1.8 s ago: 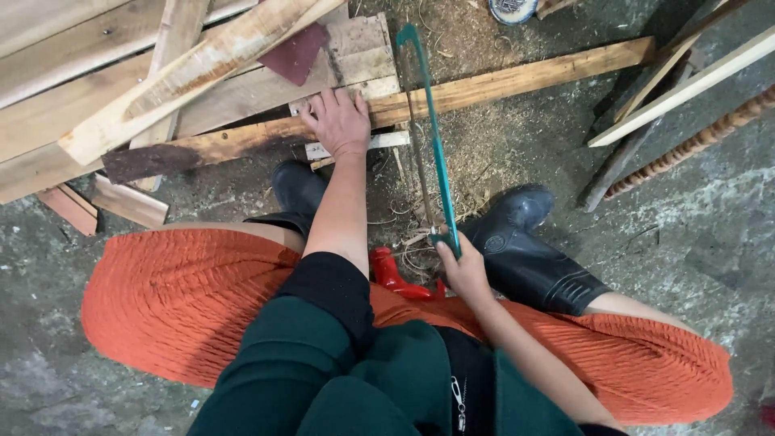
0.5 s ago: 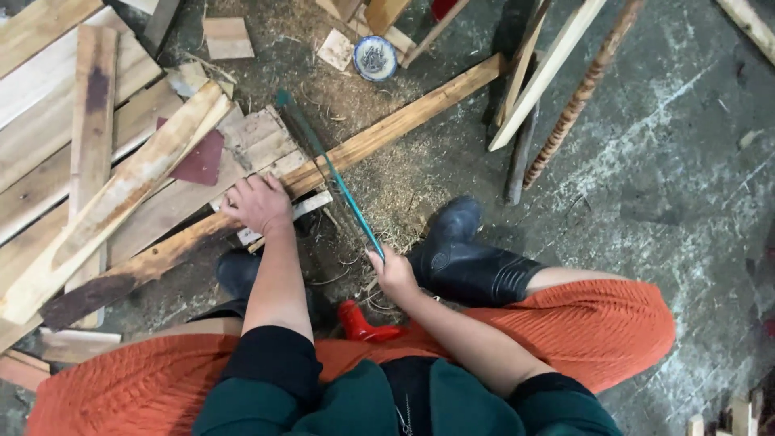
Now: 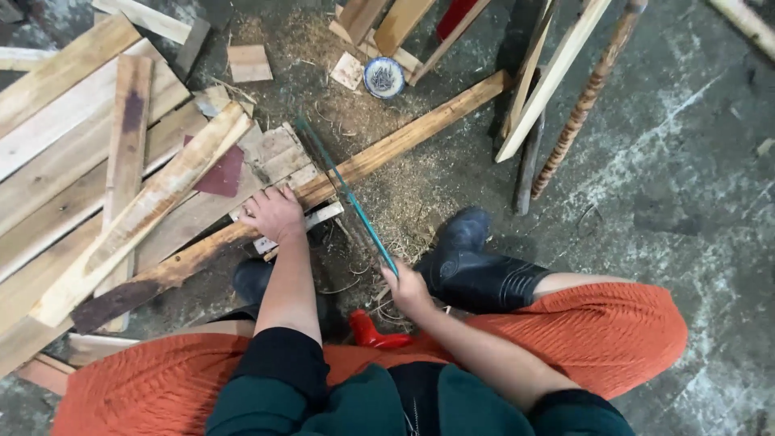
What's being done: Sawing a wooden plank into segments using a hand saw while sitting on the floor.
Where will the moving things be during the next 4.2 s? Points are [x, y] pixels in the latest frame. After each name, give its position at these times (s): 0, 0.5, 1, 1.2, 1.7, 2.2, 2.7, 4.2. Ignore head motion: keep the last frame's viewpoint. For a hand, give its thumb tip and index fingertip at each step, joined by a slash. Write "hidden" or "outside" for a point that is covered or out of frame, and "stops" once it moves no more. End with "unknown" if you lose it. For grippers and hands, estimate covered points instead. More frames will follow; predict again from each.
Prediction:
teal hacksaw: [351, 197] [339, 163] [342, 160] [336, 159] [345, 162] [339, 184] stops
long plank with a dark end: [305, 196] [308, 192] [310, 187] [312, 185] [318, 182] [327, 200] stops
striped wooden pole: [587, 97] [587, 97] [587, 97] [587, 97] [587, 97] [587, 97] [582, 91] [732, 77]
left hand: [287, 183]/[274, 193] [292, 186]/[275, 193] [293, 188]/[278, 192] [291, 188]/[278, 190] [291, 191]/[283, 192] [212, 113]/[194, 98] [191, 276]/[162, 259] [216, 276]/[191, 251]
right hand: [382, 271]/[384, 269] [363, 232]/[367, 232] [368, 245]/[371, 230] [368, 245]/[374, 233] [366, 238]/[376, 218] [562, 204]/[572, 199] [518, 186]/[526, 183] [646, 157]/[655, 167]

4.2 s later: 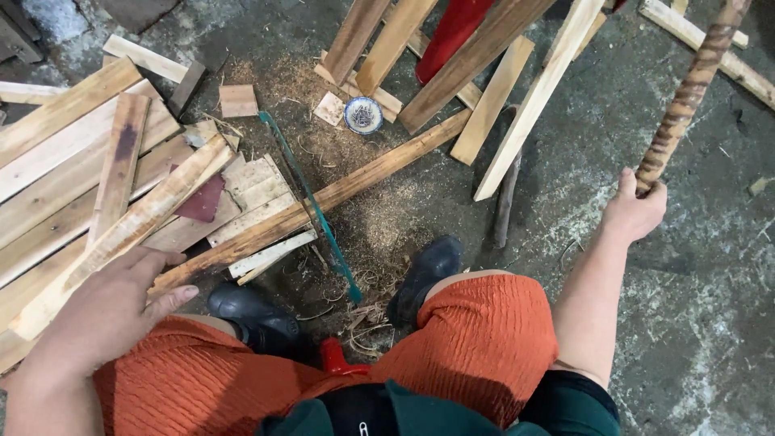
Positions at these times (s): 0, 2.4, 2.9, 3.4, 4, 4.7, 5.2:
pale cream plank: [539, 97] [539, 97] [539, 97] [539, 97] [536, 119] [615, 156] [633, 119]
dark brown plank: [475, 63] [531, 37] [440, 40] [436, 44] [433, 46] [442, 55] [444, 58]
wide orange-brown plank: [493, 99] [493, 99] [622, 105] [474, 63] [485, 52] stops
left hand: [187, 288]/[170, 265] [468, 115]/[447, 80] [454, 119]/[417, 94] [440, 106]/[405, 84] [439, 117]/[402, 89] [436, 127]/[404, 82] [421, 143]/[394, 104]

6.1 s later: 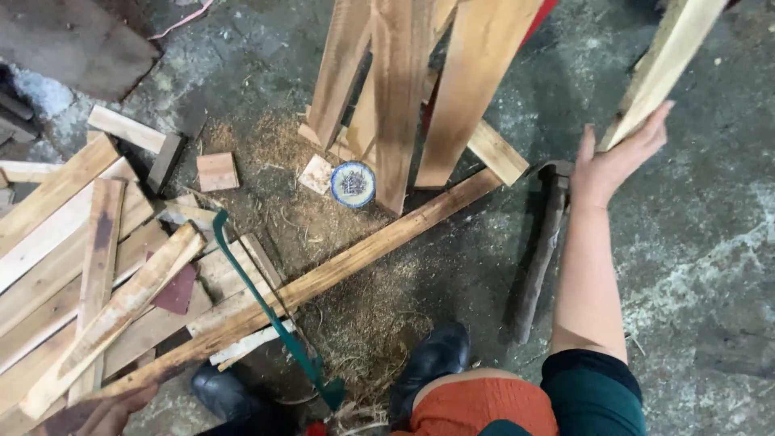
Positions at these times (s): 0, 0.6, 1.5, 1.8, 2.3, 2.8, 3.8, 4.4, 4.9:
teal hacksaw: [270, 315] [270, 315] [270, 315] [270, 315] [270, 315] [270, 315] [270, 315] [297, 247] [315, 246]
pale cream plank: [666, 61] [604, 130] stops
narrow tan plank: [490, 148] [484, 139] [547, 200] [547, 174] [534, 75] [538, 71] [409, 156] stops
left hand: [133, 411]/[153, 400] outside/[163, 394] [187, 435]/[169, 382] outside/[176, 382] outside/[176, 396] outside/[177, 392] [206, 421]/[191, 377] [268, 410]/[255, 383] [278, 385]/[268, 368]
right hand: [589, 133]/[665, 107] [479, 147]/[498, 102] [475, 203]/[503, 173] [457, 174]/[488, 150] [462, 180]/[496, 150] [463, 174]/[507, 144] [475, 285]/[464, 236] [350, 330]/[363, 284] [364, 289]/[366, 292]

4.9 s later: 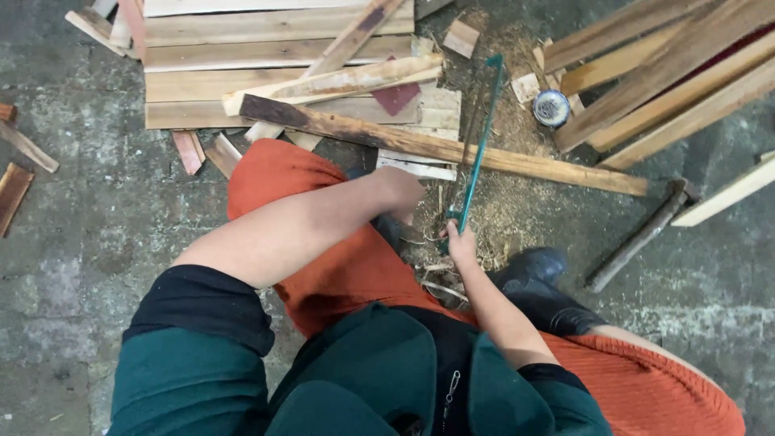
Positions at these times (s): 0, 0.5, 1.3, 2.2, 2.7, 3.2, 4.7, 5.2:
teal hacksaw: [480, 155] [480, 146] [492, 156] [497, 123] [495, 136] [489, 151] [497, 160] [496, 154]
left hand: [406, 223]/[401, 209] [417, 183]/[414, 175] [422, 134]/[416, 127] [426, 140]/[423, 133] [426, 139]/[423, 133] [427, 143]/[423, 132] [428, 142]/[426, 134] [428, 139]/[424, 139]
right hand: [451, 221]/[446, 226] [459, 210]/[459, 217] [478, 247]/[469, 266] [482, 190]/[474, 205] [477, 202]/[471, 216] [468, 230]/[461, 242] [472, 262]/[466, 271] [466, 243]/[462, 258]

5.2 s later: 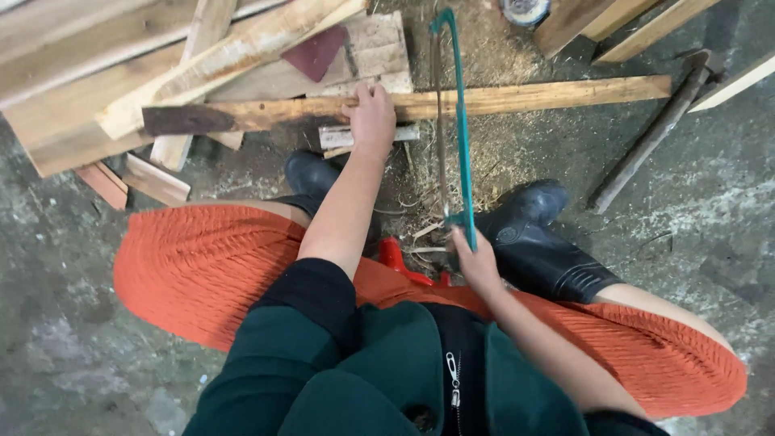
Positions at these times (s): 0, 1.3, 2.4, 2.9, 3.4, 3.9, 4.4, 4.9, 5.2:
teal hacksaw: [463, 127] [460, 118] [466, 108] [462, 125] [480, 136] [470, 122] [470, 106] [461, 108] [469, 121]
long plank with a dark end: [409, 105] [410, 105] [420, 107] [418, 96] [422, 95] [419, 96] [419, 100] [422, 101] [419, 111]
left hand: [378, 102]/[375, 102] [380, 107]/[374, 97] [377, 102]/[373, 115] [380, 99]/[375, 103] [381, 101]/[376, 101] [381, 104]/[378, 99] [384, 104]/[381, 101] [387, 107]/[383, 102] [387, 115]/[389, 90]
right hand: [451, 229]/[451, 245] [451, 215]/[447, 214] [457, 188]/[453, 204] [463, 241]/[461, 252] [490, 237]/[479, 261] [464, 209]/[461, 230] [464, 182]/[460, 196] [454, 206]/[452, 217] [468, 213]/[463, 228]

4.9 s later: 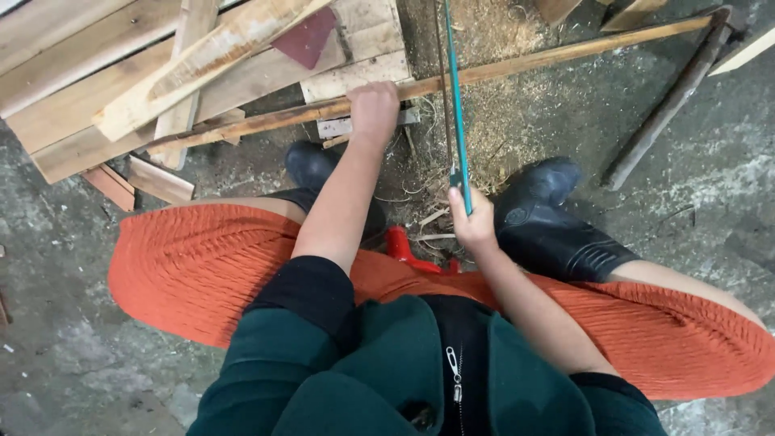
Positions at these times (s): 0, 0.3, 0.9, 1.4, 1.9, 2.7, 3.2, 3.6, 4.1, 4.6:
teal hacksaw: [455, 91] [465, 104] [465, 111] [468, 124] [452, 86] [457, 131] [455, 94] [449, 137] [466, 101] [470, 113]
long plank with a dark end: [418, 87] [415, 98] [418, 99] [413, 83] [406, 82] [400, 86] [405, 86] [402, 82] [409, 88] [410, 91]
left hand: [382, 96]/[377, 91] [383, 104]/[384, 78] [383, 102]/[377, 90] [380, 82]/[372, 72] [373, 85]/[367, 63] [378, 87]/[369, 72] [379, 88]/[371, 74] [376, 76]/[368, 72] [376, 91]/[373, 76] [366, 104]/[376, 77]
right hand: [453, 194]/[452, 204] [468, 199]/[464, 216] [468, 216]/[462, 228] [472, 229]/[468, 241] [445, 169]/[443, 182] [449, 245]/[450, 254] [447, 208]/[444, 212] [439, 235]/[445, 234] [484, 187]/[480, 211] [484, 208]/[481, 232]

